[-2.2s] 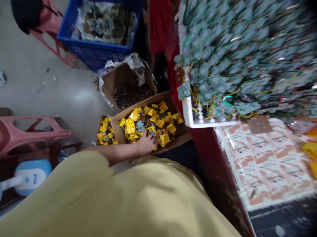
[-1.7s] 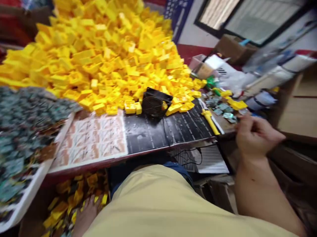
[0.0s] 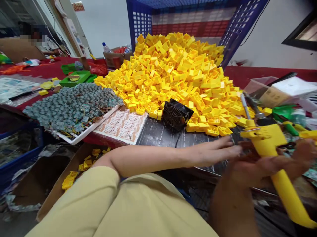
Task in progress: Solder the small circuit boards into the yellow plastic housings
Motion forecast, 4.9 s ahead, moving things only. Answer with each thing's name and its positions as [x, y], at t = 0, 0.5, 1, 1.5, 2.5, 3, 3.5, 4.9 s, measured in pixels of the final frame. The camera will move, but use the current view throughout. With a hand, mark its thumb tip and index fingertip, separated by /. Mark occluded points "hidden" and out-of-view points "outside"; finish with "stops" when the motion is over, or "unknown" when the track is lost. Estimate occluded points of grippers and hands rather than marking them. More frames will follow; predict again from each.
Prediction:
yellow soldering iron: [267, 145] [208, 138] [178, 135] [160, 133] [172, 139] [157, 132] [159, 130] [150, 131]
yellow plastic housing: hidden hidden [146, 133] [139, 133] [155, 130] [141, 134] [145, 139] [145, 139]
yellow plastic housing: hidden hidden [153, 124] [152, 127] [152, 127] [150, 138] [152, 139] [148, 139]
yellow plastic housing: hidden hidden [156, 137] [155, 138] [161, 148] [159, 144] [157, 140] hidden
left hand: [234, 150]/[237, 142] [159, 124]/[159, 116] [151, 141]/[156, 126] [142, 136]/[140, 126] [148, 129]/[157, 124] [137, 137]/[144, 129] [124, 107]/[125, 109] [119, 102]/[123, 100]

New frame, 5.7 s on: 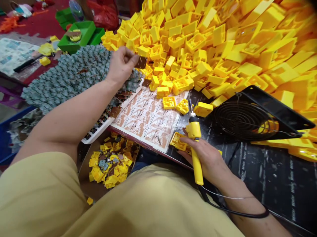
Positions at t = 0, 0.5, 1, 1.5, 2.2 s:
yellow soldering iron: [194, 134] [192, 130] [243, 144] [249, 163] [212, 160]
small green circuit board: [155, 103] [163, 117] [162, 129] hidden hidden
right hand: [182, 150]/[181, 141] [180, 149]/[181, 136] [219, 161]/[217, 153] [250, 169]/[262, 152] [214, 170]/[220, 174]

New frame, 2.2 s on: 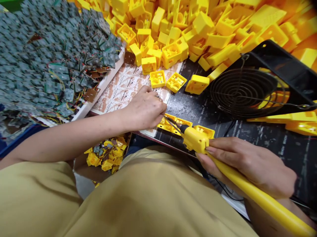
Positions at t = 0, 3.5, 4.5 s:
yellow soldering iron: [199, 142] [216, 119] [213, 108]
yellow plastic housing: [167, 123] [157, 124] [149, 125]
yellow plastic housing: [204, 133] [196, 137] [195, 132]
left hand: [160, 114]/[156, 117] [156, 131]/[168, 117] [164, 109]/[169, 105]
right hand: [200, 153]/[206, 158] [199, 139]/[194, 132] [176, 136]/[188, 117]

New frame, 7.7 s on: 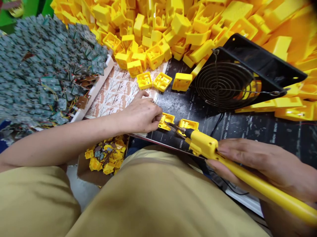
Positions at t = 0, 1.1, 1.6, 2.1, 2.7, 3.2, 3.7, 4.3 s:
yellow soldering iron: [206, 146] hidden [205, 118] [192, 116] [204, 113] [184, 112] [183, 113] [171, 104]
yellow plastic housing: [188, 126] [188, 126] [186, 129] [175, 127] hidden hidden hidden hidden
yellow plastic housing: [145, 80] [145, 80] [145, 80] [143, 79] [164, 117] [141, 110] [144, 119] [144, 119]
yellow plastic housing: [162, 82] [162, 82] [162, 82] [162, 82] [182, 124] [167, 122] [168, 123] [163, 123]
left hand: [156, 120]/[153, 122] [158, 120]/[154, 122] [162, 132]/[166, 112] [142, 99]/[147, 85] [160, 128]/[160, 104] [150, 121]/[149, 99] [139, 97]/[138, 88] [96, 63]/[92, 59]

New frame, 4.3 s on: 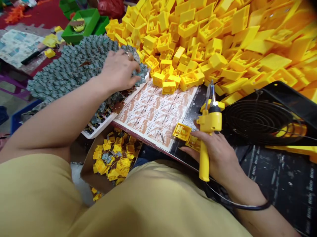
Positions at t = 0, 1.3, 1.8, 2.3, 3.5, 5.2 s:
yellow soldering iron: [209, 126] hidden hidden [234, 177] [243, 172] hidden
yellow plastic housing: [194, 142] [204, 149] stops
left hand: [140, 76]/[135, 72] [174, 127]/[176, 120] [176, 128]/[175, 129] [174, 138]/[172, 139] [176, 137]/[174, 138] [176, 133]/[175, 134]

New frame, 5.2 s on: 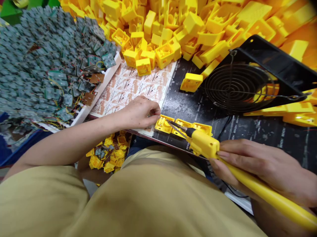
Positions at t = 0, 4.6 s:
yellow plastic housing: [202, 130] [182, 124]
left hand: [155, 117]/[155, 119] [111, 36]/[114, 30]

